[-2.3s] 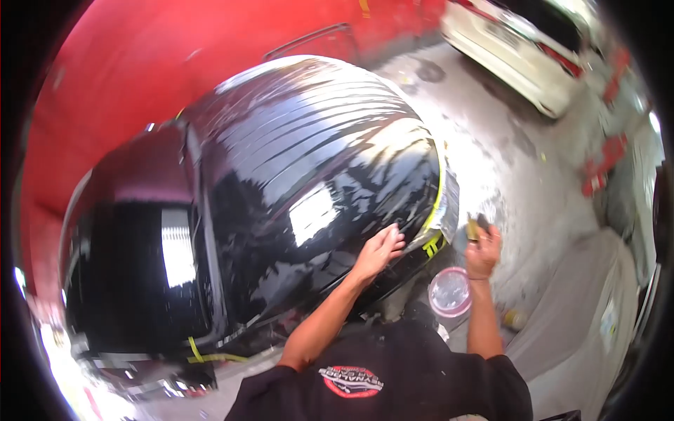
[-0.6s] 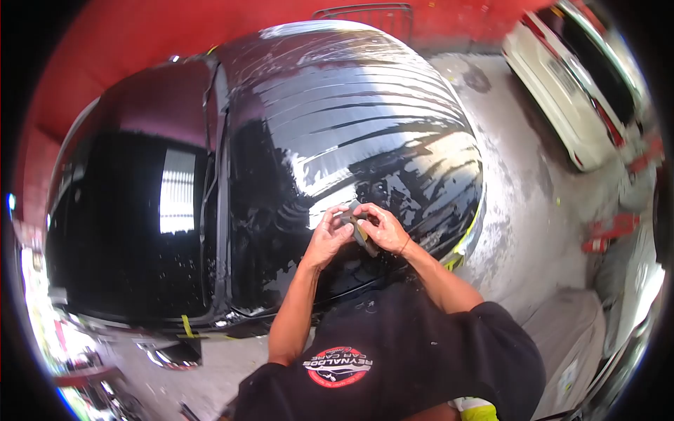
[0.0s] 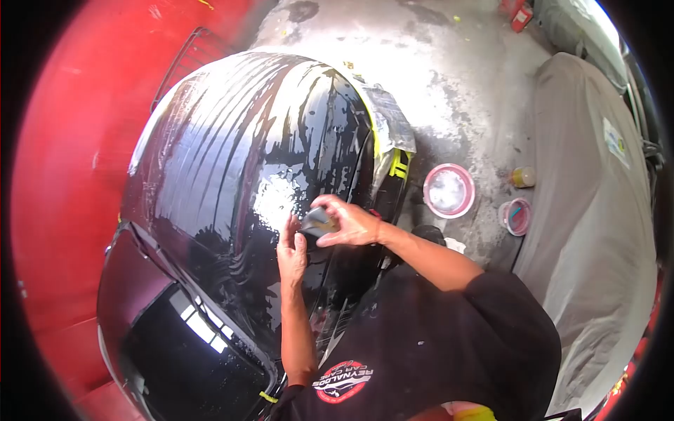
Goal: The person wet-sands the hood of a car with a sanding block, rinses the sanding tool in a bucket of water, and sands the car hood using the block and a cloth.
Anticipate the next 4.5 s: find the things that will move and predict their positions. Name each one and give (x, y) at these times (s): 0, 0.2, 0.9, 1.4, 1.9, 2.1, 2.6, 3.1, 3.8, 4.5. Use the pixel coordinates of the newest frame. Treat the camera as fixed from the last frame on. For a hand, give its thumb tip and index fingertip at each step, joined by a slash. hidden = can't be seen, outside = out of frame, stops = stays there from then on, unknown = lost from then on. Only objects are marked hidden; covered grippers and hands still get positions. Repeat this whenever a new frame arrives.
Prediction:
sanding block wrapped in yellow-backed sandpaper: (318, 222) (400, 185) hidden hidden (424, 118) (256, 171) (203, 217) (189, 237) (167, 233) (160, 239)
small light blue cloth: hidden hidden hidden hidden (418, 132) (250, 185) (212, 256) (197, 249) stops
left hand: (301, 231)/(290, 215) (301, 227)/(270, 219) (288, 201)/(271, 199) (285, 216)/(266, 207) (285, 223)/(273, 212) (245, 237)/(237, 231) (212, 255)/(211, 256) (202, 243)/(191, 248) (197, 240)/(190, 241) unknown
right hand: (320, 243)/(313, 203) (398, 200)/(399, 181) (431, 207)/(435, 209) (451, 194)/(454, 193) (418, 128)/(415, 112) (258, 190)/(254, 160) (209, 228)/(199, 210) (198, 238)/(186, 241) (173, 233)/(165, 233) (161, 237)/(158, 240)

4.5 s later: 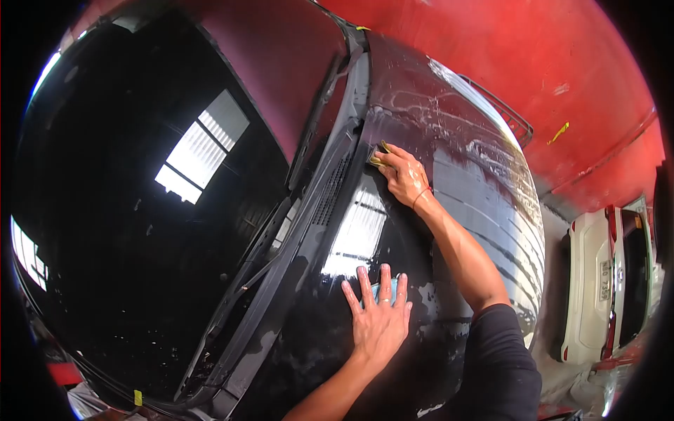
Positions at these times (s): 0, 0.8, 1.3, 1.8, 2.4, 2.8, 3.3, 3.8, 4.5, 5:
sanding block wrapped in yellow-backed sandpaper: (379, 156) (401, 136) (424, 145) (438, 190) (451, 145) (458, 152) (463, 190) (459, 201) (454, 183) (426, 245)
right hand: (384, 159)/(377, 148) (403, 146)/(403, 139) (424, 153)/(426, 144) (436, 201)/(437, 184) (449, 148)/(454, 143) (454, 158)/(459, 154) (461, 200)/(463, 184) (462, 214)/(458, 199) (456, 190)/(455, 180) (432, 257)/(425, 243)

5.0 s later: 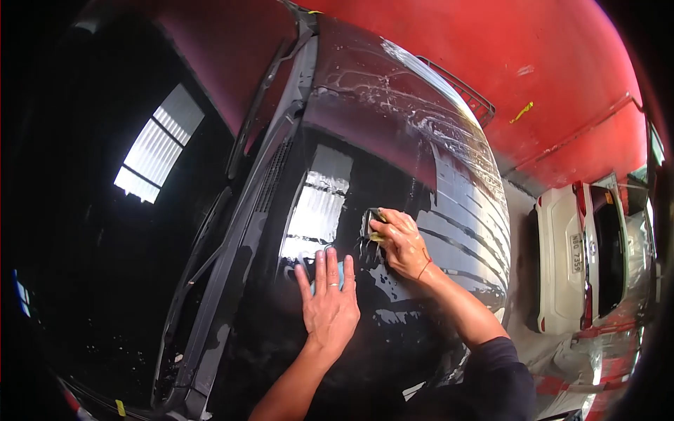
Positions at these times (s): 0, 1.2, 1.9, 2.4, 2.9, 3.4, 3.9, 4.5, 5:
sanding block wrapped in yellow-backed sandpaper: (374, 225) (269, 234) (298, 249) (354, 179) (382, 159) (403, 176) (419, 220) (437, 216) (441, 168)
small light blue cloth: (332, 276) hidden hidden (320, 266) stops
left hand: (352, 285)/(347, 260) (389, 311)/(392, 298) (380, 329)/(385, 317) (324, 273)/(330, 261) (357, 284)/(342, 255) (356, 284)/(346, 259) (356, 279)/(348, 255) stops
right hand: (383, 237)/(373, 223) (276, 245)/(266, 227) (315, 250)/(297, 239) (363, 191)/(356, 175) (383, 172)/(383, 155) (406, 186)/(404, 173) (420, 232)/(422, 217) (435, 229)/(438, 212) (435, 173)/(439, 167)

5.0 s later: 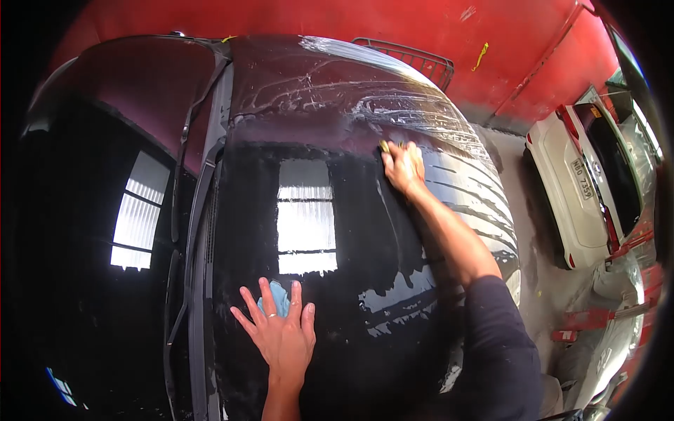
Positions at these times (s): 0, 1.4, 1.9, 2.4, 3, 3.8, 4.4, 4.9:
sanding block wrapped in yellow-backed sandpaper: (389, 148) (375, 130) (392, 172) (408, 184) (414, 182) (390, 170) (409, 244) (428, 194)
small light blue cloth: (275, 300) (275, 300) (279, 298) (368, 258) stops
left hand: (308, 306)/(295, 287) (309, 305)/(296, 286) (304, 303)/(294, 282) (405, 271)/(381, 246) (395, 265)/(388, 246) (383, 266)/(373, 243) (370, 265)/(360, 244) (392, 264)/(374, 244)
right hand: (384, 156)/(388, 148) (373, 138)/(379, 132) (393, 183)/(391, 168) (413, 196)/(406, 183) (421, 194)/(411, 181) (400, 182)/(388, 169) (421, 253)/(408, 241) (431, 207)/(430, 190)

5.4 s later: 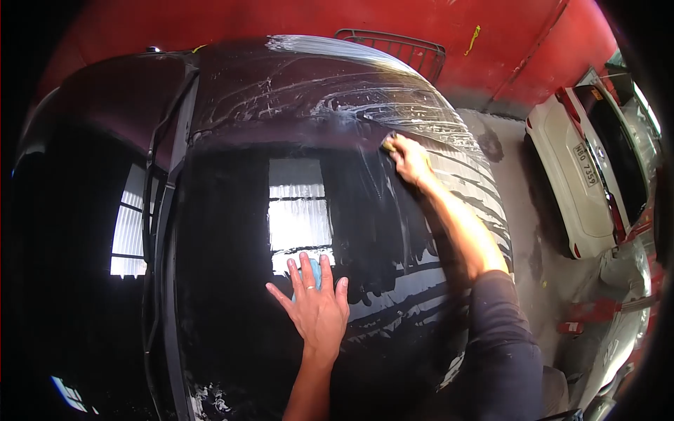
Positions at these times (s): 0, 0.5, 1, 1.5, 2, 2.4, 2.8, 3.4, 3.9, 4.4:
sanding block wrapped in yellow-backed sandpaper: (390, 143) (376, 131) (369, 136) (357, 155) (340, 176) (327, 157) (394, 142) (413, 185) (420, 231) (396, 241)
right hand: (392, 153)/(388, 141) (378, 135)/(375, 129) (372, 147)/(369, 134) (362, 163)/(356, 152) (351, 188)/(341, 175) (334, 164)/(326, 153) (395, 151)/(393, 143) (418, 199)/(409, 183) (429, 242)/(417, 229) (409, 255)/(390, 239)

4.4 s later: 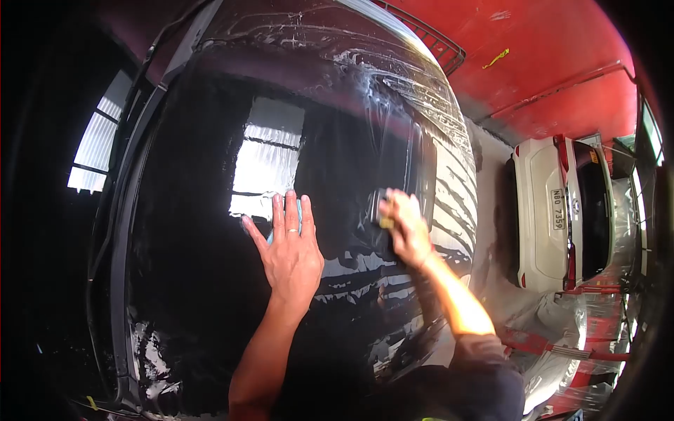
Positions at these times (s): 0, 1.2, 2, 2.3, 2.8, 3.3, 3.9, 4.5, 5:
sanding block wrapped in yellow-backed sandpaper: (383, 208) (335, 99) (413, 142) (421, 207) (419, 237) (437, 214) (444, 146) (448, 174) (448, 183)
small light blue cloth: (292, 219) hidden (295, 218) (302, 215) (302, 214) (311, 220) stops
left hand: (307, 227)/(302, 198) (302, 226)/(287, 194) (323, 233)/(307, 202) (324, 231)/(307, 200) (323, 232)/(308, 201) (343, 250)/(325, 207) (347, 252)/(325, 208) (345, 250)/(328, 209) (341, 247)/(325, 210)
right hand: (391, 226)/(380, 205) (339, 106)/(336, 92) (413, 154)/(412, 141) (424, 206)/(422, 194) (426, 249)/(424, 236) (439, 221)/(439, 209) (441, 155)/(442, 150) (445, 181)/(443, 173) (446, 194)/(447, 184)

